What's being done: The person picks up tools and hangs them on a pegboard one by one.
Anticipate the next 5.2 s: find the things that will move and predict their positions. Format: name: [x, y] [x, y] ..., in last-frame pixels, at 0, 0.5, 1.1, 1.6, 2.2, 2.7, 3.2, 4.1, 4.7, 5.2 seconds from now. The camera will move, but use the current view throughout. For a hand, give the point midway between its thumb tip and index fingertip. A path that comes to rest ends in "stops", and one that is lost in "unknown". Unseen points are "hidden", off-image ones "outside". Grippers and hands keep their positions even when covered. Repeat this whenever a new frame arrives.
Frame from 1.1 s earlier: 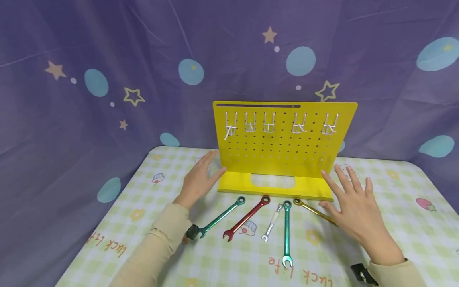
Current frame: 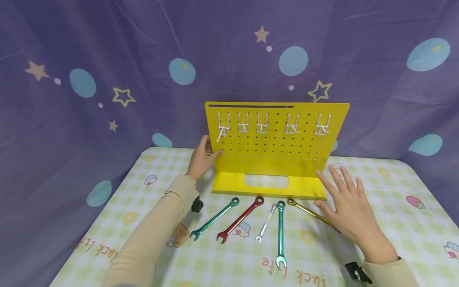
gold wrench: [316, 216] [316, 216] [316, 216] [310, 212] [308, 211] [308, 215] [310, 202] [320, 177] [330, 163] [325, 158]
right hand: [310, 187] [311, 187] [308, 197] [304, 209] [303, 212] [303, 216] [305, 206] [314, 174] [324, 160] [319, 154]

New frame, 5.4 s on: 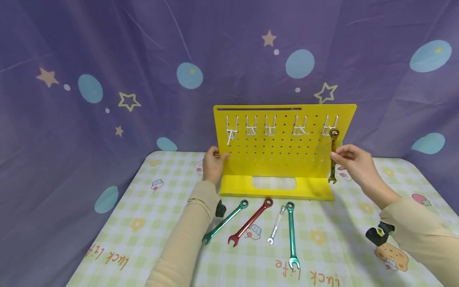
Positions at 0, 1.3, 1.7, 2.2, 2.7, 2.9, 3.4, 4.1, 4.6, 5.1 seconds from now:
gold wrench: [334, 156] [327, 149] [327, 148] [323, 145] stops
green wrench: [293, 235] [293, 235] [293, 235] [293, 235] [293, 235] [293, 235] [293, 235] [292, 235] [300, 230] [306, 228]
right hand: [327, 154] [322, 147] [321, 146] [312, 164] [298, 195] [295, 202] [291, 216] [285, 219] [289, 219] [294, 224]

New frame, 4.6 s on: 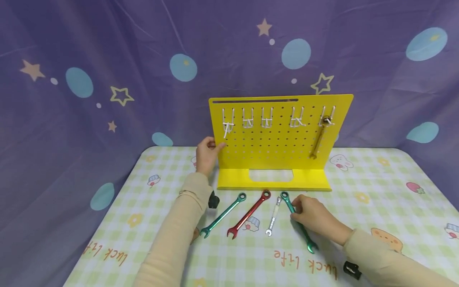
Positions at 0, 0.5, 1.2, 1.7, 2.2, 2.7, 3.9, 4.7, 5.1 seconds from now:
green wrench: [298, 222] [304, 219] [312, 207] [316, 192] [328, 173] [324, 161] [308, 152] [303, 146] [299, 145]
right hand: [287, 211] [292, 216] [300, 203] [305, 189] [318, 171] [315, 160] [300, 147] [295, 142] [292, 143]

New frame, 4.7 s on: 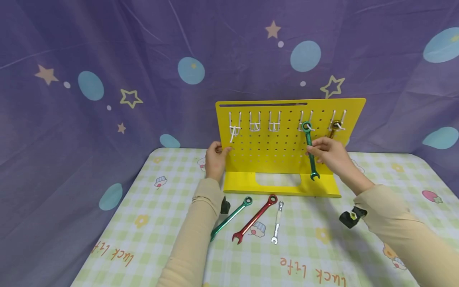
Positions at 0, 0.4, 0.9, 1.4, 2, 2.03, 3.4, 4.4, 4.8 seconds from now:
green wrench: [311, 151] [307, 149] [306, 148] [301, 143] stops
right hand: [303, 146] [300, 147] [302, 147] [314, 148] [339, 149] [340, 148] [340, 133] [337, 137] [337, 138]

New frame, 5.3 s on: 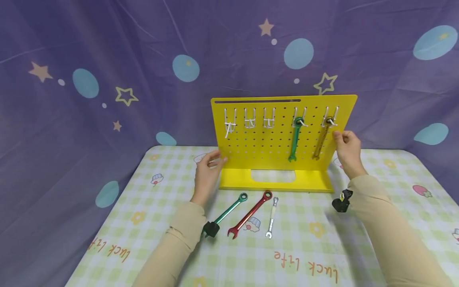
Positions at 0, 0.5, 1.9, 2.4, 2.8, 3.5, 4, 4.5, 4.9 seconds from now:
small silver wrench: [273, 218] [273, 218] [271, 216] [271, 215] [271, 214] [274, 194] [275, 177] [275, 166] [272, 158]
left hand: [219, 155] [246, 181] [268, 214] [268, 215] [268, 213] [271, 193] [272, 176] [271, 166] [269, 158]

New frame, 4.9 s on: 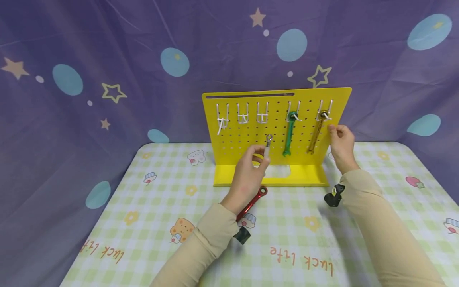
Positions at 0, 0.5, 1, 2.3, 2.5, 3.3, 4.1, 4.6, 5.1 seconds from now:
small silver wrench: [266, 155] [264, 147] [265, 140] [262, 136] [261, 134] [262, 132] stops
left hand: [263, 154] [261, 146] [261, 139] [258, 134] [258, 133] [256, 134] [254, 151] [250, 165] [248, 184]

